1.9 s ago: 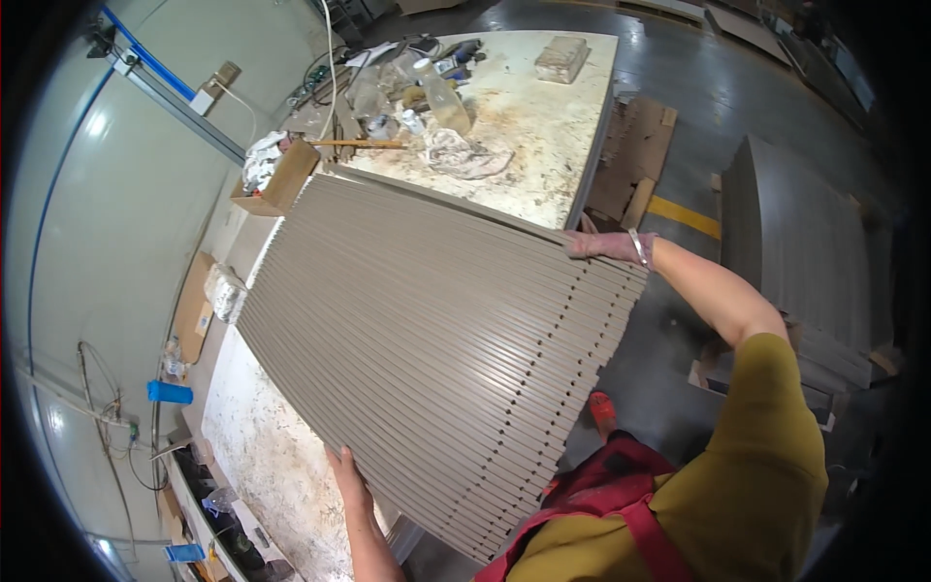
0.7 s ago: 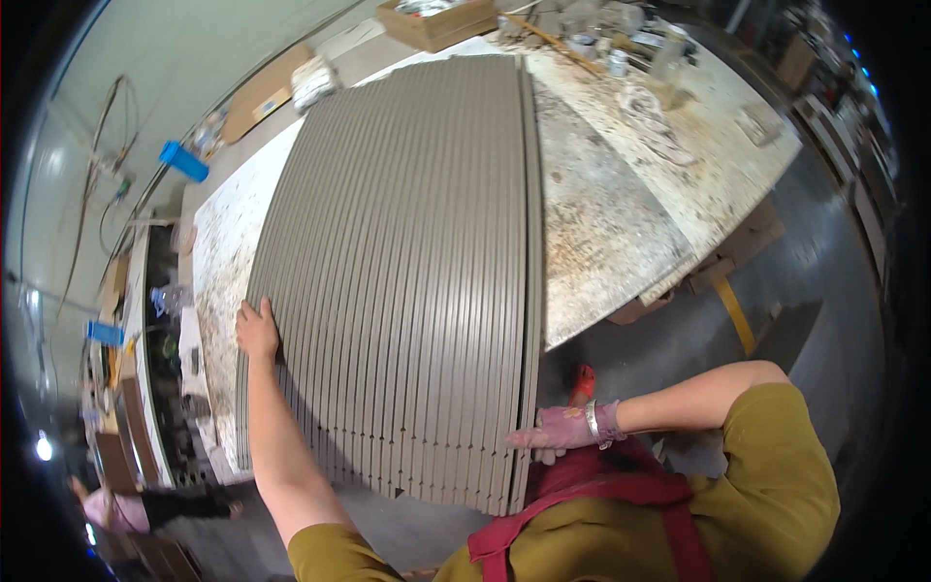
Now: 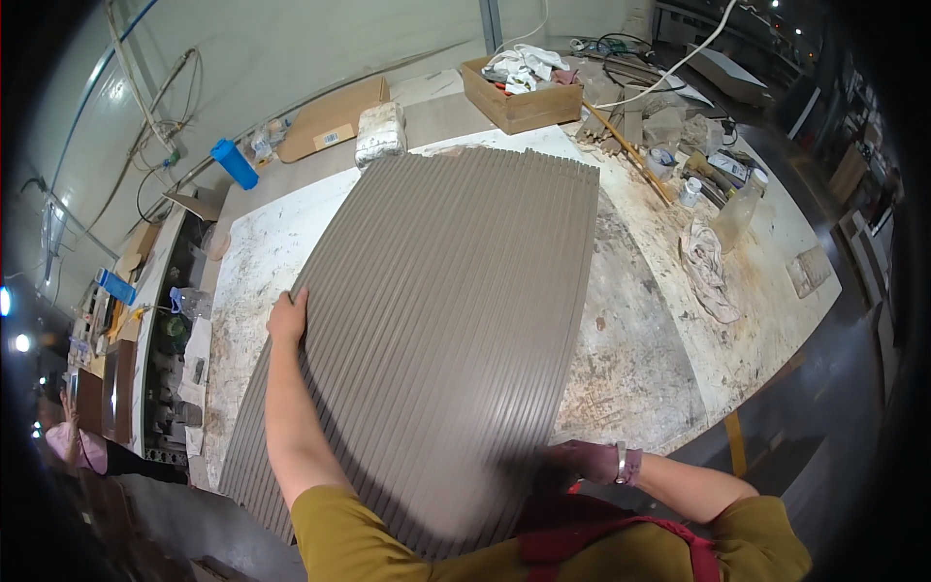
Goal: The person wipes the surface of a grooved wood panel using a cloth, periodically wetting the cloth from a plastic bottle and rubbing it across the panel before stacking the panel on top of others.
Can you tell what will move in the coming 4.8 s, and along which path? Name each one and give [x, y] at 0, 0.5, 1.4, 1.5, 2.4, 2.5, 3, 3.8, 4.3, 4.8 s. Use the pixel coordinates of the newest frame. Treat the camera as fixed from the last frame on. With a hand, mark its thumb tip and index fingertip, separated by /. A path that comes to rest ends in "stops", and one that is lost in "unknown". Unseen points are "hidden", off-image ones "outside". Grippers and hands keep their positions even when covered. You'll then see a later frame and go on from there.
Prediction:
bundle of grey wooden slats: [444, 335] [429, 347] [439, 304] [442, 294] [455, 280] [446, 281] [433, 280] [440, 288] [450, 288] [414, 282]
left hand: [302, 293]/[287, 300] [316, 283]/[300, 296] [415, 190]/[397, 192] [415, 181]/[400, 181] [229, 399]/[230, 391] [242, 389]/[246, 383] [227, 359]/[233, 358] [231, 300]/[238, 304] [239, 344]/[237, 338] [289, 223]/[276, 209]
right hand: [542, 452]/[527, 469] [562, 444]/[548, 453] [496, 432]/[486, 452] [476, 430]/[468, 449] [691, 248]/[676, 248] [690, 250]/[675, 245] [702, 230]/[684, 232] [649, 209]/[651, 204] [699, 278]/[689, 282] [535, 158]/[543, 140]

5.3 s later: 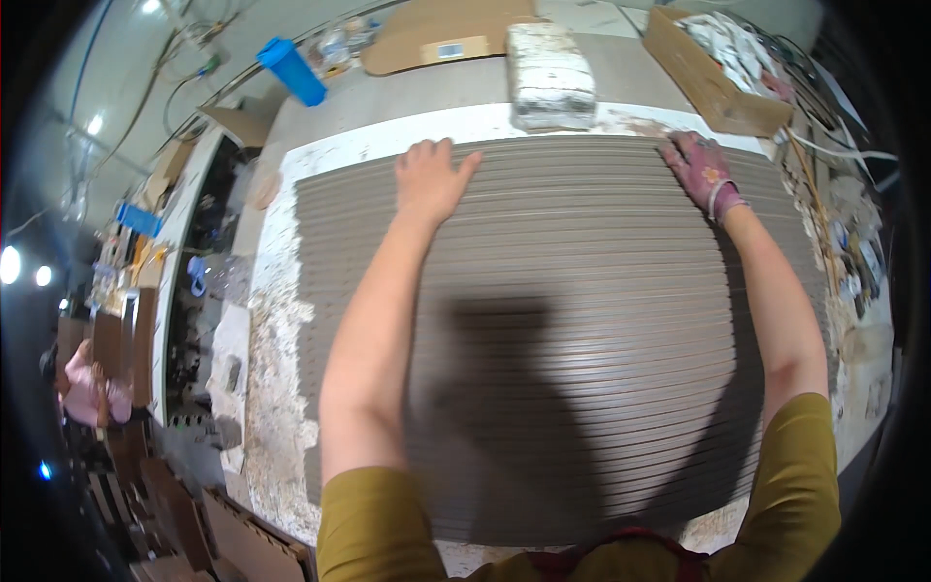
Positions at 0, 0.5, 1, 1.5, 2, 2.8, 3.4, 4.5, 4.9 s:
bundle of grey wooden slats: [560, 327] [561, 313] [554, 309] [553, 319] [573, 322] [600, 320] [561, 326] [634, 374] [616, 369]
left hand: [476, 157]/[446, 144] [477, 133]/[444, 110] [488, 247]/[467, 227] [480, 223]/[461, 178] [451, 317]/[438, 285] [417, 350]/[407, 334] [421, 337]/[390, 294] [315, 424]/[289, 391] [299, 481]/[289, 462]
right hand: [665, 149]/[675, 140] [654, 133]/[663, 111] [766, 225]/[769, 214] [755, 207]/[763, 180] [811, 290]/[818, 271] [808, 289]/[805, 288] [811, 274]/[820, 255] [828, 391]/[834, 370] [811, 442]/[816, 418]

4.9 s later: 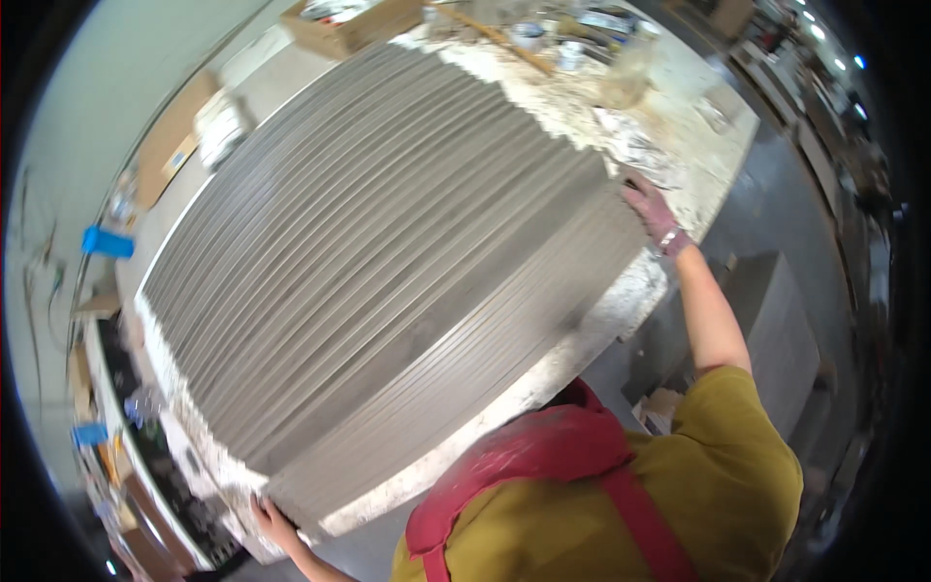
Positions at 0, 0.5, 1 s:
bundle of grey wooden slats: [400, 269] [335, 290] [329, 309]
right hand: [627, 192]/[625, 172] [644, 186]/[632, 178] [649, 187]/[636, 179]

